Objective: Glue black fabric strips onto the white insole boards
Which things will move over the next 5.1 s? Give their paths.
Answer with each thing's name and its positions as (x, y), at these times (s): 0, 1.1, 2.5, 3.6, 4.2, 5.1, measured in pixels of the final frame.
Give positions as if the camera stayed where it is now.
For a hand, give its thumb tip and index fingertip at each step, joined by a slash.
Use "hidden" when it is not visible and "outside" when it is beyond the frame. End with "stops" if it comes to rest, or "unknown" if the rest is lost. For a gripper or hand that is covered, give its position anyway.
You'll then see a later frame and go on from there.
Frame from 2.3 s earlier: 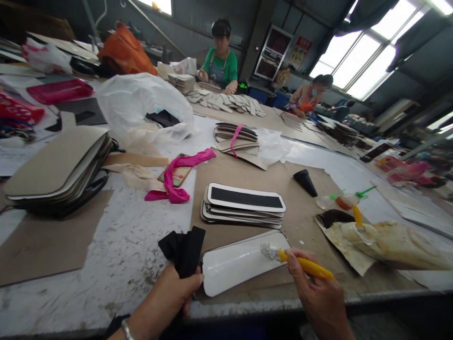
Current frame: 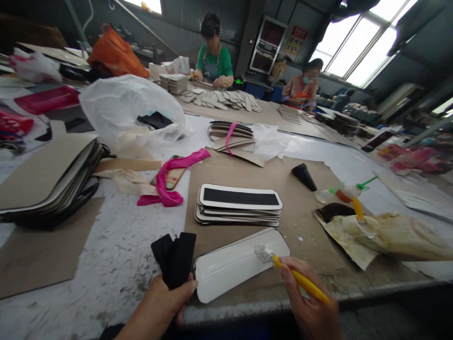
white insole board: (242, 263) (242, 273) (242, 273) (246, 260) (248, 264) (251, 269)
yellow-handled glue brush: (290, 271) (256, 275) (287, 269) (222, 261) (285, 264) (244, 302)
bunch of black fabric strips: (176, 261) (167, 289) hidden (181, 256) (180, 258) (171, 297)
black fabric strip: hidden hidden (272, 279) (236, 274) (268, 266) (221, 314)
left hand: (197, 279)/(193, 287) (191, 312)/(197, 333) unknown
right hand: (286, 271)/(282, 262) (233, 282)/(233, 289) (261, 268)/(265, 281) (224, 269)/(227, 270) (271, 263)/(266, 272) (224, 327)/(232, 328)

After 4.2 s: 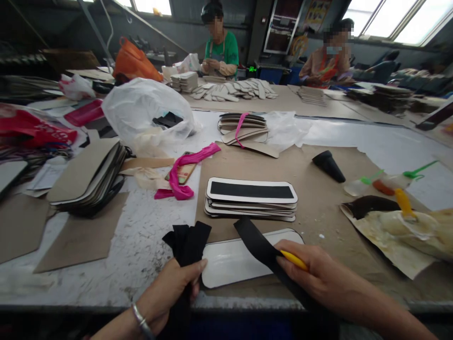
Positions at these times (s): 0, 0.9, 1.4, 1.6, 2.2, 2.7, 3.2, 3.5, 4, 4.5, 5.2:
white insole board: (251, 258) (254, 264) (258, 263) (259, 262) (264, 262) (250, 265) (250, 265) (250, 264) (256, 262) (259, 261) (250, 201)
yellow-handled glue brush: (296, 262) (245, 296) (244, 255) (239, 254) (235, 256) (301, 251) (298, 247) (297, 243) (315, 240) (342, 269) (325, 212)
bunch of black fabric strips: (188, 247) (176, 282) (192, 258) (193, 255) (197, 253) (186, 251) (190, 250) (192, 248) (192, 247) (168, 259) (178, 201)
black fabric strip: (276, 263) (221, 304) (253, 274) (253, 272) (255, 271) (250, 264) (249, 262) (249, 262) (254, 261) (259, 260) (250, 200)
left hand: (208, 257)/(196, 289) (200, 289)/(189, 320) (211, 278)/(206, 297) (210, 277)/(201, 298) (220, 268)/(208, 290) (208, 265)/(190, 298) (210, 264)/(188, 301) (212, 262)/(189, 300) (211, 265)/(192, 299) (196, 261)/(194, 274) (204, 193)/(192, 207)
right hand: (279, 260)/(274, 268) (221, 317)/(233, 320) (238, 268)/(250, 274) (235, 265)/(243, 271) (234, 265)/(239, 265) (290, 254)/(288, 256) (294, 248)/(298, 251) (293, 246)/(296, 248) (307, 240)/(306, 245) (309, 246)/(314, 259) (297, 196)/(307, 208)

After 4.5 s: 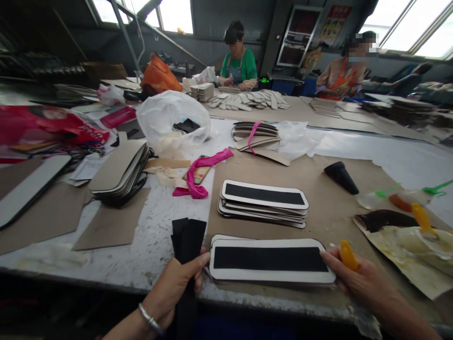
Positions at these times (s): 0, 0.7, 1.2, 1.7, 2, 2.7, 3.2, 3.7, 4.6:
white insole board: (270, 260) (264, 202) (267, 178) (264, 182) (263, 187) (259, 195) stops
white insole board: (259, 246) (259, 246) (259, 246) (259, 246) (259, 246) (259, 246) (259, 246) (259, 246) (256, 256)
yellow-handled glue brush: (354, 277) (338, 217) (339, 204) (326, 199) (325, 204) (323, 215) (342, 215) (288, 251) (263, 268)
bunch of black fabric strips: (188, 247) (201, 195) (213, 183) (221, 196) (219, 197) (215, 201) (199, 205) (186, 242) (197, 241)
black fabric strip: (270, 259) (264, 201) hidden hidden hidden hidden hidden hidden hidden
left hand: (212, 251)/(209, 265) (224, 190)/(212, 202) (210, 177)/(222, 172) (213, 183)/(228, 176) (213, 186)/(228, 182) (215, 190)/(228, 191) (193, 189)/(201, 185) (206, 251)/(204, 259) (212, 258)/(206, 281)
right hand: (320, 251)/(325, 265) (310, 200)/(319, 214) (328, 196)/(313, 186) (320, 196)/(303, 187) (318, 199)/(301, 194) (317, 209)/(294, 205) (342, 206)/(328, 199) (305, 232)/(283, 238) (258, 262)/(258, 265)

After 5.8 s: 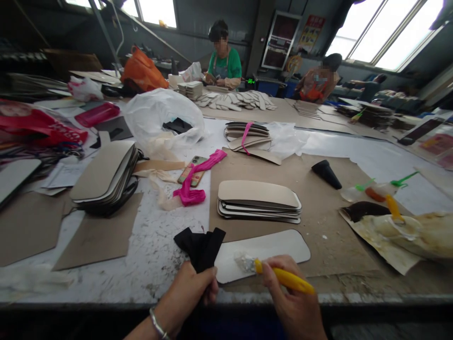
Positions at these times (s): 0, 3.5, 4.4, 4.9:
yellow-handled glue brush: (273, 272) (231, 244) (299, 243) (294, 241)
bunch of black fabric strips: (202, 250) (217, 276) (216, 277) (202, 270)
black fabric strip: hidden (252, 267) (258, 254) (254, 253)
left hand: (220, 267)/(217, 292) (208, 286)/(226, 269) (209, 293)/(221, 275) unknown
right hand: (263, 269)/(261, 275) (226, 251)/(230, 254) (292, 242)/(297, 245) (289, 239)/(295, 243)

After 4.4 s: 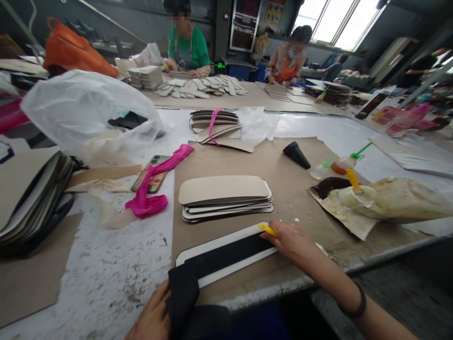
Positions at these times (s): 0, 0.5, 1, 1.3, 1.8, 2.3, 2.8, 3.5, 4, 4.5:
white insole board: (228, 256) (226, 256) (228, 254) (233, 255) (222, 278) (223, 279) (224, 279) (216, 284) (216, 283) (228, 262)
yellow-handled glue brush: (272, 232) (268, 231) (289, 232) (299, 250) (293, 266) (295, 269) (293, 266) (291, 282) (294, 280) (295, 255)
bunch of black fabric strips: (183, 296) (161, 295) (132, 295) (111, 294) (124, 286) (125, 284) (122, 284) (121, 283) (123, 281) (124, 266)
black fabric strip: (230, 255) (228, 253) (231, 252) (233, 254) (223, 276) (224, 277) (225, 278) (216, 281) (216, 280) (227, 261)
right hand: (265, 234)/(271, 235) (262, 231)/(269, 233) (270, 225)/(277, 237) (274, 233)/(283, 243) (268, 254)/(279, 270) (269, 258)/(279, 268) (267, 258)/(275, 268) (272, 254)/(275, 275) (270, 257)/(273, 266) (271, 244)/(275, 252)

